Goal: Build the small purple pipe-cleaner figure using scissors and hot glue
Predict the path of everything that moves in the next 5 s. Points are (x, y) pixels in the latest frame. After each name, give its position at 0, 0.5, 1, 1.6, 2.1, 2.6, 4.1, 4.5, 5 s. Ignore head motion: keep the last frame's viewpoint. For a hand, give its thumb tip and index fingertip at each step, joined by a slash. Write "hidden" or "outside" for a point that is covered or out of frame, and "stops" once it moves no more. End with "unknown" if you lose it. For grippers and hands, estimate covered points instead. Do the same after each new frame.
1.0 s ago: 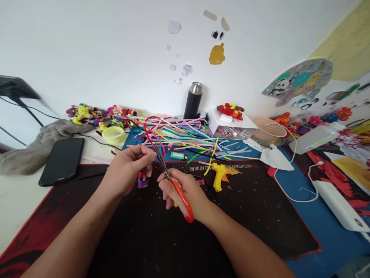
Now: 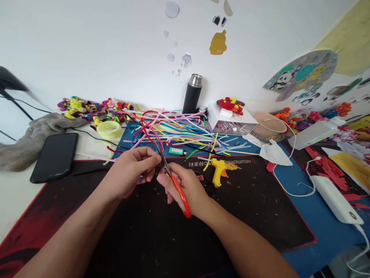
scissors with red and yellow handles: (170, 175) (171, 175) (169, 178) (169, 177) (168, 176) (168, 176) (167, 176) (166, 179) (163, 192)
left hand: (168, 161)/(157, 163) (169, 162)/(157, 164) (164, 164)/(157, 164) (165, 163)/(157, 164) (166, 161)/(157, 162) (165, 161)/(156, 163) (164, 159)/(155, 164) (159, 161)/(154, 166) (157, 172)/(155, 174)
right hand: (152, 179)/(160, 179) (152, 178)/(160, 180) (150, 179)/(162, 180) (150, 179)/(160, 179) (147, 182)/(157, 176) (147, 185)/(157, 175) (149, 177)/(158, 179) (148, 176)/(157, 182) (150, 188)/(154, 194)

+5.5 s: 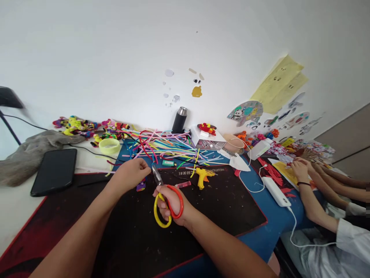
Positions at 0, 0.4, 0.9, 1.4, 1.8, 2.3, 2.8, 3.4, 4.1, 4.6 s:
scissors with red and yellow handles: (161, 189) (170, 187) (174, 187) (167, 196) (157, 215) (151, 218) (149, 219) (147, 222) (151, 218) (151, 218)
left hand: (148, 169)/(146, 173) (148, 167)/(145, 171) (147, 162)/(143, 166) (145, 155)/(140, 161) (144, 153)/(137, 159) (145, 152)/(140, 158) (146, 153)/(141, 158) (147, 154)/(141, 159) (149, 156)/(143, 161) (152, 157)/(146, 162)
right hand: (153, 185)/(152, 196) (166, 179)/(161, 190) (172, 175)/(166, 190) (164, 191)/(158, 207) (145, 233)/(156, 218) (156, 228)/(155, 217) (157, 228)/(154, 218) (150, 236)/(154, 223) (169, 172)/(166, 170) (164, 169)/(162, 170)

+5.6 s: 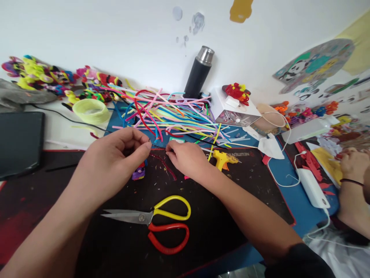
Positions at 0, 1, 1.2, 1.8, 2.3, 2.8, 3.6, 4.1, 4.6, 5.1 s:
thin dark pipe-cleaner piece: (152, 145) (157, 149) (162, 151) (166, 152) (167, 152) (167, 153) (168, 157) hidden hidden hidden
thin dark pipe-cleaner piece: (161, 149) (165, 149) (170, 150) (172, 150) (176, 153) (173, 155) (174, 159) stops
left hand: (153, 144)/(148, 150) (159, 148)/(154, 153) (168, 152)/(159, 155) (173, 153)/(162, 156) (171, 152)/(161, 156) (169, 152)/(161, 156) (172, 156)/(163, 160) unknown
right hand: (168, 152)/(168, 151) (166, 148)/(170, 151) (166, 145)/(172, 148) (166, 146)/(171, 149) (170, 149)/(173, 153) (167, 154)/(171, 157) (166, 159)/(169, 159) stops

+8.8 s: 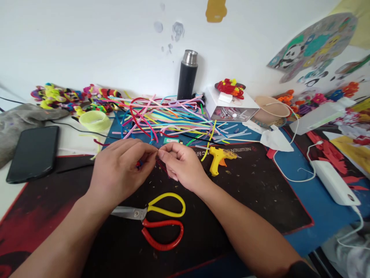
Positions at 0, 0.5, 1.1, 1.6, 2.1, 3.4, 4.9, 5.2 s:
left hand: (154, 151)/(156, 157) (152, 149)/(156, 153) (152, 149)/(161, 149) (152, 149)/(157, 154) stops

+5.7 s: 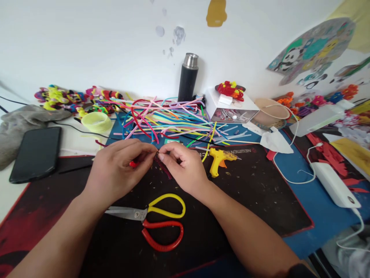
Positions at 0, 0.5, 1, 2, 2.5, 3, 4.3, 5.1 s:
left hand: (154, 152)/(158, 156) (154, 152)/(158, 156) (151, 150)/(155, 154) (152, 150)/(157, 154) (151, 148)/(157, 150) (152, 150)/(158, 154) (153, 151)/(157, 155) (152, 166)/(153, 173)

